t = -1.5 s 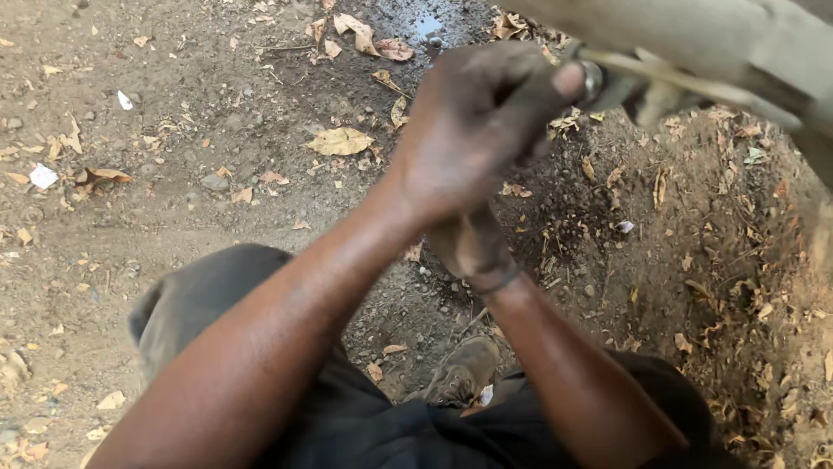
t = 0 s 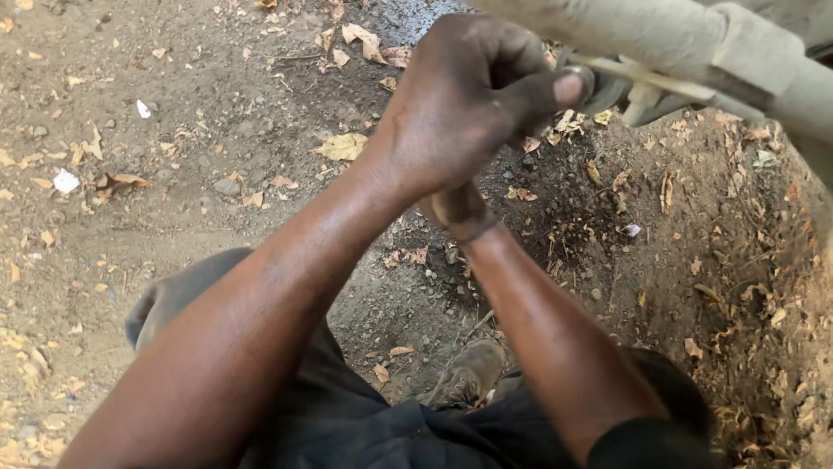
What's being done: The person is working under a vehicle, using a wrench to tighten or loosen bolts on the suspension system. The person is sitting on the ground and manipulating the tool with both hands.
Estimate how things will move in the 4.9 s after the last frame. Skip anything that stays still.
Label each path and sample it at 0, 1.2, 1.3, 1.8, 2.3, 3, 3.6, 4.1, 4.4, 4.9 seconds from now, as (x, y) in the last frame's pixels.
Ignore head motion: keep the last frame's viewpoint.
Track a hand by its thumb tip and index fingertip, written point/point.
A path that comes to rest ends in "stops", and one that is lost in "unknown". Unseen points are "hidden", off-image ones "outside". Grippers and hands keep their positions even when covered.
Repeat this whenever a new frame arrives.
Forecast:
long silver ring wrench: (583, 81) (520, 141) (519, 143) (542, 211) (386, 138) (503, 126) (566, 173) (564, 161) (435, 123) (495, 113)
left hand: (570, 94)/(526, 113) (492, 193)/(484, 226) (508, 191)/(498, 225) (569, 64)/(563, 119) (569, 105)/(537, 121) (457, 130)/(472, 173) (554, 229)/(557, 254) (562, 96)/(552, 138) (586, 99)/(568, 97) (460, 144)/(443, 171)
right hand: (410, 134)/(396, 145) (494, 206)/(456, 229) (507, 203)/(469, 235) (552, 273)/(506, 295) (405, 152)/(391, 156) (440, 175)/(423, 156) (533, 241)/(506, 259) (491, 252)/(483, 273) (412, 155)/(409, 174) (457, 140)/(418, 151)

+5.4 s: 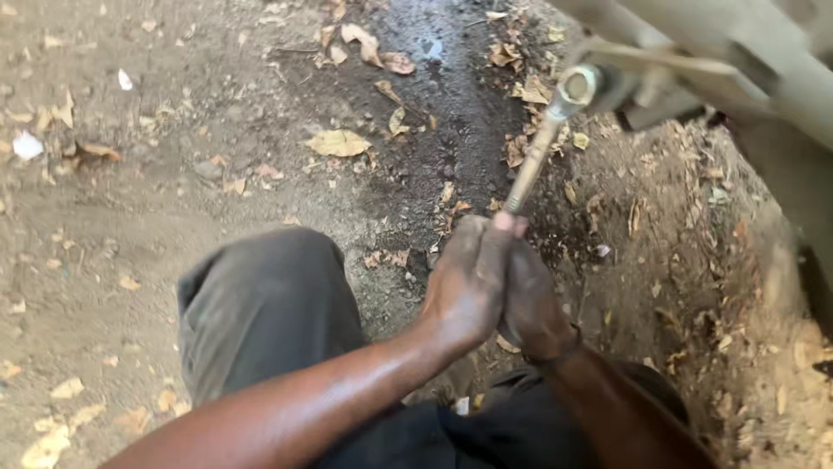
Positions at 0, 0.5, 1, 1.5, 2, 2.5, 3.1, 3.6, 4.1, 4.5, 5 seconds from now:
long silver ring wrench: (528, 172) (549, 177) (569, 138) (591, 97) (515, 145) (535, 169) (574, 113) (584, 102) (596, 90) (595, 108) (598, 116)
left hand: (498, 230)/(504, 243) (538, 238)/(547, 267) (581, 111)/(552, 134) (571, 92)/(521, 122) (533, 170)/(486, 194) (521, 206)/(522, 241) (571, 115)/(552, 126) (585, 88)/(558, 106) (610, 58)/(563, 130) (573, 97)/(557, 159) (594, 114)/(567, 138)
right hand: (506, 250)/(480, 259) (545, 257)/(515, 286) (448, 223)/(443, 241) (440, 154)/(409, 160) (479, 174)/(441, 193) (507, 231)/(478, 252) (469, 223)/(451, 244) (422, 124)/(393, 128) (453, 171)/(422, 172) (493, 240)/(463, 238) (393, 122)/(386, 127)

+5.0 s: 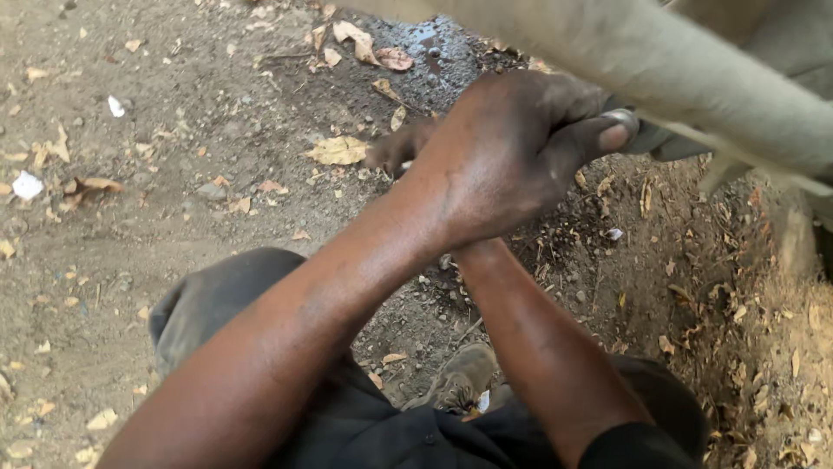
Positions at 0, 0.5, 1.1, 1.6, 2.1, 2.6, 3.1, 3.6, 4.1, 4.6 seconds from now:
long silver ring wrench: (620, 120) (603, 77) (590, 118) (578, 277) (659, 301) (768, 331) (781, 325) outside (676, 313) (650, 312)
left hand: (621, 131)/(591, 154) (599, 104)/(553, 146) (589, 120)/(589, 170) (561, 141)/(566, 184) (579, 138)/(563, 36) (554, 125)/(580, 46) (555, 123)/(575, 75) (560, 125)/(594, 63) (541, 146)/(572, 64) (546, 132)/(570, 68)
right hand: (397, 129)/(389, 132) (426, 173)/(413, 172) (485, 271)/(476, 266) (590, 383)/(562, 323) outside/(747, 407) outside outside outside outside outside

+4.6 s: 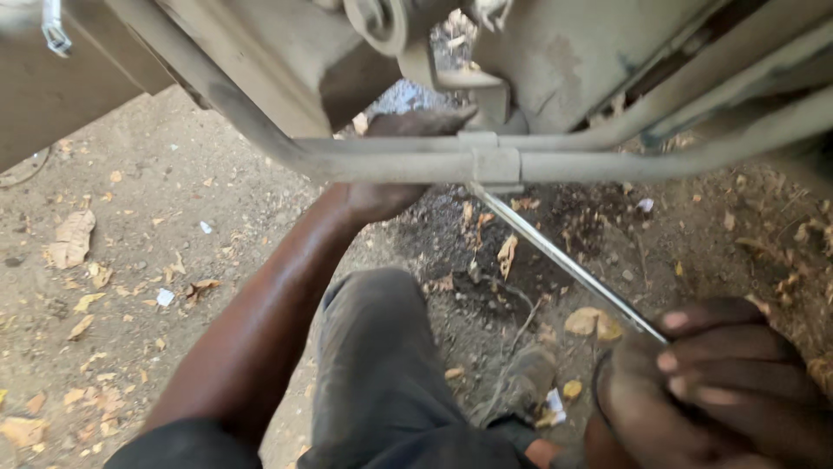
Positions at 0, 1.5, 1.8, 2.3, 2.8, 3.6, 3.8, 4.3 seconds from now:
long silver ring wrench: (575, 271) (572, 266) (595, 264) (610, 223) (539, 264) (628, 215) (620, 220) (530, 271)
right hand: outside/(716, 404) (748, 446)/(683, 386) (802, 411)/(738, 367) outside/(765, 301) (633, 424)/(616, 389) (824, 274)/(723, 265) outside/(747, 286) (611, 431)/(610, 402)

